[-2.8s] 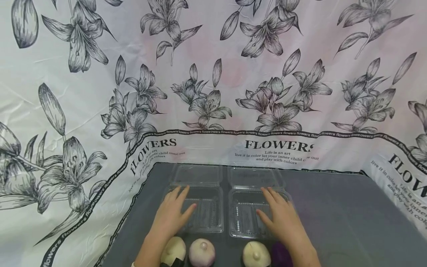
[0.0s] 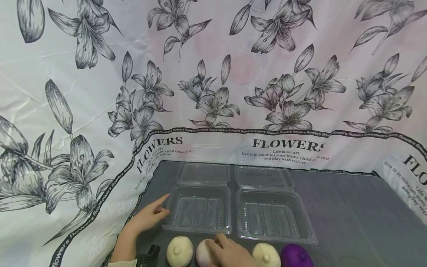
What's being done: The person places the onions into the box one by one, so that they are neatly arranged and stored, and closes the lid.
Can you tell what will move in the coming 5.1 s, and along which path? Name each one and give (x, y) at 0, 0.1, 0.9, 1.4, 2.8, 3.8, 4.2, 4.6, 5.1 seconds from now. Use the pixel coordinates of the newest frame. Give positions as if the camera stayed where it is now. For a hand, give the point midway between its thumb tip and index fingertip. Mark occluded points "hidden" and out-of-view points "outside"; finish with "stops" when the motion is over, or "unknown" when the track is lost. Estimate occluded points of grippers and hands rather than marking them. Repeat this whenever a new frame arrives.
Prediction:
pale pink and white onion: (206, 253) (206, 253) (206, 253) (207, 253) (198, 207) (210, 200) (212, 202) (213, 204) (213, 207)
right hand: (209, 254) (208, 255) (202, 259) (205, 256) (200, 208) (216, 197) (219, 201) (219, 204) (220, 206)

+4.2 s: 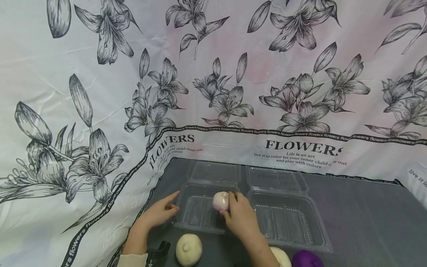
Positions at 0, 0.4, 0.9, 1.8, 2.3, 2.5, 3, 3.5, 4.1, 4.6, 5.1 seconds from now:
right hand: (229, 201) (229, 204) (230, 207) (230, 200) (225, 198) (220, 201) (204, 213) (193, 228) (185, 244) (188, 252) (186, 254)

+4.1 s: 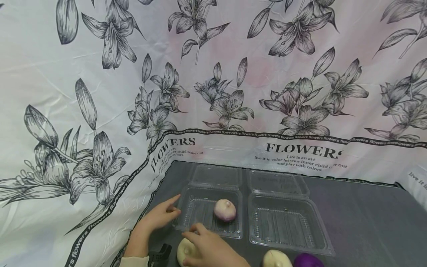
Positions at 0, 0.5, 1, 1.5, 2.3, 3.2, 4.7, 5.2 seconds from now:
cream white onion: (189, 252) (189, 252) (188, 256) (188, 257) (188, 250) (191, 224) (195, 214) (195, 214)
right hand: (186, 247) (189, 255) (187, 258) (189, 257) (188, 252) (197, 225) (198, 213) (198, 214)

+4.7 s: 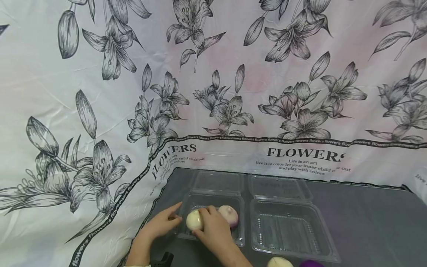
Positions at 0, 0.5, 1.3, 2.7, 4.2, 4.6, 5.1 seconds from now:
cream white onion: (196, 221) (196, 221) (198, 225) (191, 234) stops
clear plastic clamshell box: (213, 219) (213, 219) (213, 219) (205, 233) (205, 232) (205, 231) (205, 227)
left hand: (186, 210) (186, 210) (186, 214) (180, 217) (182, 213) (181, 211) (181, 208)
right hand: (199, 220) (200, 221) (203, 210) (233, 200) (239, 192) (239, 191) (243, 186)

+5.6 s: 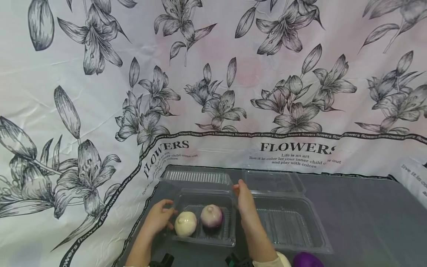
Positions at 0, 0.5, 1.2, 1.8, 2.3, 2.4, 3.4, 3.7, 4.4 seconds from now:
pale pink and white onion: (211, 217) (213, 213) (214, 207) (213, 203) (214, 202) (213, 202) (210, 205) (209, 209) (211, 209)
cream white onion: (185, 224) (189, 222) (189, 213) (189, 208) (189, 208) (189, 208) (187, 211) (186, 214) (188, 214)
clear plastic clamshell box: (200, 217) (202, 213) (202, 206) (203, 202) (203, 201) (203, 201) (200, 202) (200, 206) (201, 206)
right hand: (240, 183) (237, 191) (238, 201) (236, 205) (237, 206) (237, 206) (234, 209) (233, 214) (251, 221)

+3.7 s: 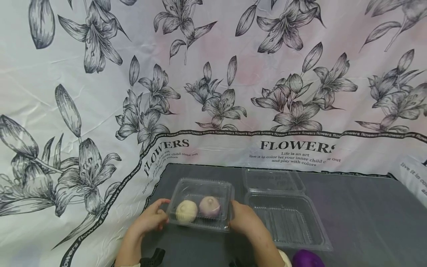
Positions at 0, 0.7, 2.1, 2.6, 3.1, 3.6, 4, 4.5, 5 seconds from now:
dark purple onion: (308, 260) (308, 260) (308, 260) (308, 264) (309, 265) outside outside (326, 258) (315, 226)
left hand: (173, 208) (174, 205) (262, 227) (264, 233) (262, 232) (262, 232) (262, 232) (261, 235) (260, 239)
right hand: (233, 212) (252, 219) (310, 254) (311, 258) (306, 266) outside outside (329, 258) (316, 228)

